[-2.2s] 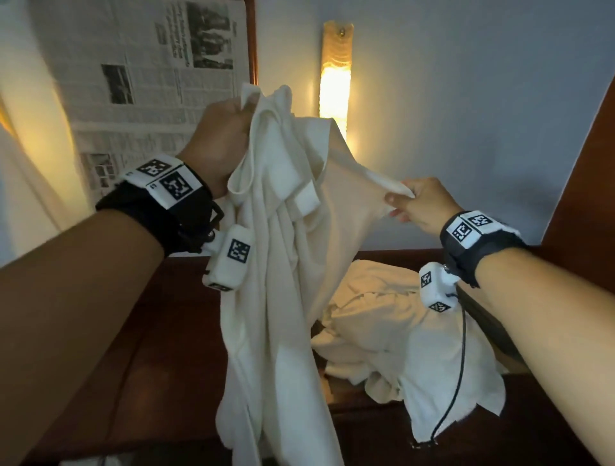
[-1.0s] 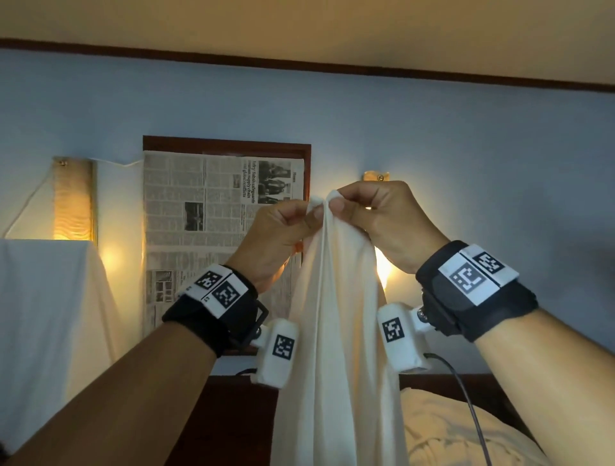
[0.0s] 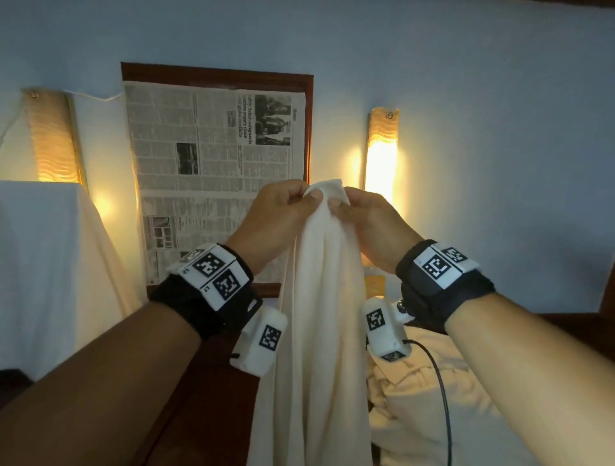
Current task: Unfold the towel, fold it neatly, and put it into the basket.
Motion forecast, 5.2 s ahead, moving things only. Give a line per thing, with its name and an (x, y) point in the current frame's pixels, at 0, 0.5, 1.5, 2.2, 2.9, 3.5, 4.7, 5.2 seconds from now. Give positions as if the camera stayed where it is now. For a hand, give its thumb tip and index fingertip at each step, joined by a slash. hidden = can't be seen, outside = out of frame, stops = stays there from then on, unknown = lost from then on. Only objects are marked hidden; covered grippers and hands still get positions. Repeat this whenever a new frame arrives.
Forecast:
white hotel towel with gold lettering: (319, 331) (314, 377) (246, 404) (322, 462) (348, 430) outside (276, 395) (265, 401)
left hand: (318, 191)/(323, 209) (311, 213)/(319, 223) unknown
right hand: (328, 202)/(322, 205) (331, 226)/(327, 237) (406, 450)/(407, 462) (347, 323)/(347, 322) outside outside (306, 222)/(298, 223) (297, 248)/(291, 245)

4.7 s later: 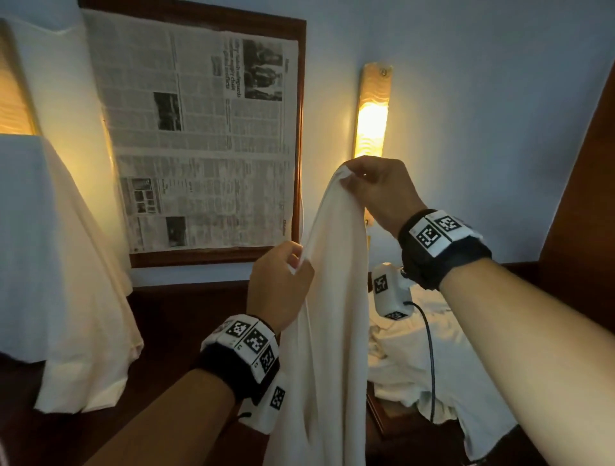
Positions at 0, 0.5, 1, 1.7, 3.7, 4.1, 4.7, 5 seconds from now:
white hotel towel with gold lettering: (327, 331) (311, 340) (276, 359) (266, 332) (238, 432) (237, 423) (250, 362) (255, 395)
left hand: (310, 257)/(311, 255) (278, 241)/(281, 262) (238, 286)/(238, 285) (105, 301)/(99, 330) unknown
right hand: (346, 172)/(338, 173) (332, 199)/(326, 197) (287, 220)/(279, 216) (337, 200)/(334, 192) (410, 341)/(407, 333) (386, 324)/(385, 315) (334, 286)/(336, 281) (297, 369)/(305, 356)

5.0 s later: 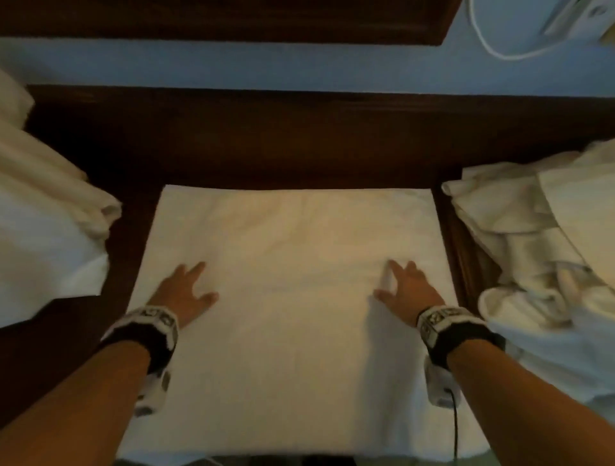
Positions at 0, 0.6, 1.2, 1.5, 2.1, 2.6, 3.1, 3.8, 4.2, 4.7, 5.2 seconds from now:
white hotel towel with gold lettering: (300, 317) (295, 309) (290, 307) (291, 304) (286, 278) (282, 296) (285, 303) (287, 311) (294, 286) (291, 278) (287, 308)
left hand: (218, 291)/(201, 260) (228, 239)/(210, 205) (221, 334)/(198, 286) (233, 293)/(206, 249) (241, 346)/(227, 295) outside/(193, 394) (136, 458)/(173, 404) (131, 387)/(141, 396) (151, 298)/(160, 311) (211, 344)/(199, 307) (207, 418)/(191, 367)
right hand: (373, 290)/(390, 260) (361, 244)/(377, 208) (375, 362)/(394, 300) (370, 313)/(388, 256) (363, 349)/(367, 296) (384, 453)/(373, 399) (439, 442)/(429, 427) (451, 385)/(446, 389) (432, 295)/(426, 302) (387, 313)/(390, 288) (339, 395)/(360, 350)

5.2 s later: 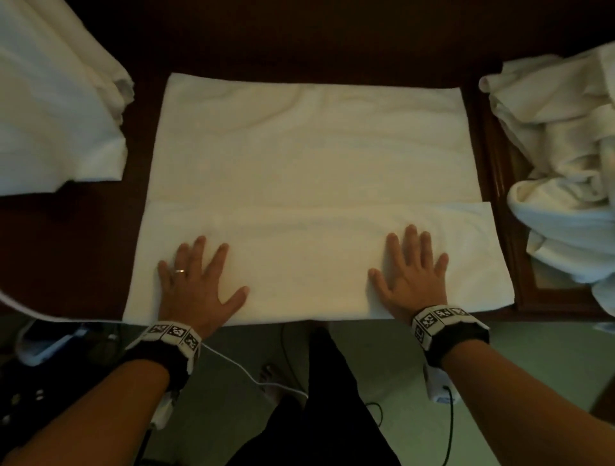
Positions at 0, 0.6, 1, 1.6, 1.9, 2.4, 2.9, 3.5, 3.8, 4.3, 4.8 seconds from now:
white hotel towel with gold lettering: (315, 202) (308, 201) (306, 197) (317, 221) (317, 221) (315, 216) (320, 205) (321, 241) (313, 245) (313, 203) (316, 193)
left hand: (245, 289)/(224, 250) (267, 268)/(249, 228) (267, 263)/(245, 219) (258, 244)/(239, 235) (252, 172)/(240, 166) (250, 118)/(250, 86) (241, 104)/(239, 93) (212, 248)/(208, 232) (227, 319)/(228, 286) (244, 247)/(258, 210) (250, 261)/(267, 223)
right hand: (373, 269)/(392, 234) (333, 268)/(342, 228) (416, 244)/(438, 216) (402, 240)/(410, 238) (416, 169)/(413, 171) (411, 119)/(410, 89) (424, 101)/(430, 94) (463, 240)/(468, 232) (462, 317)/(459, 293) (436, 249)/(417, 211) (434, 246)/(414, 213)

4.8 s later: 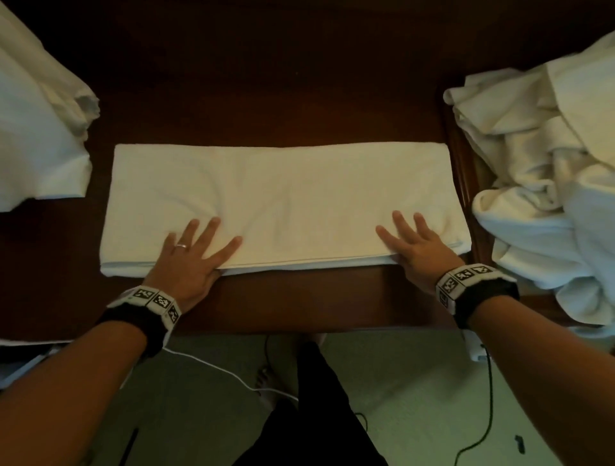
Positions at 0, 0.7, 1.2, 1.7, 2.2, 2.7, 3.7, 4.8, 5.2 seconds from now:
white hotel towel with gold lettering: (285, 206) (285, 207) (274, 211) (264, 216) (268, 219) (339, 184) (375, 198) (369, 206) (368, 213)
left hand: (218, 276)/(234, 237) (228, 263)/(219, 226) (230, 256)/(224, 219) (279, 269)/(274, 228) (300, 259)/(285, 232) (315, 234)/(302, 214) (330, 254)/(336, 226) (302, 265)/(312, 247) (304, 289)/(308, 269)
right hand: (401, 256)/(380, 224) (340, 255)/(318, 224) (400, 265)/(380, 233) (427, 264)/(427, 267) (421, 242)/(439, 236) (493, 114)/(493, 100) (411, 245)/(398, 230) (420, 286)/(422, 267) (411, 305)/(410, 288)

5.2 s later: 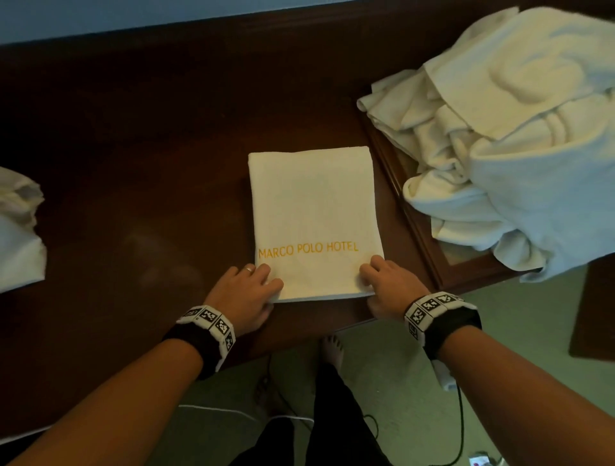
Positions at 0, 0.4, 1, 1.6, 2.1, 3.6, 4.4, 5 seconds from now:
white hotel towel with gold lettering: (315, 224) (315, 223) (323, 216) (433, 224) outside outside outside outside
left hand: (271, 309)/(271, 289) (290, 258)/(260, 252) (301, 242)/(284, 236) (411, 242)/(378, 215) outside outside outside outside
right hand: (370, 296)/(366, 282) (350, 244)/(375, 233) (346, 229)/(359, 218) (469, 235)/(497, 198) outside outside outside outside

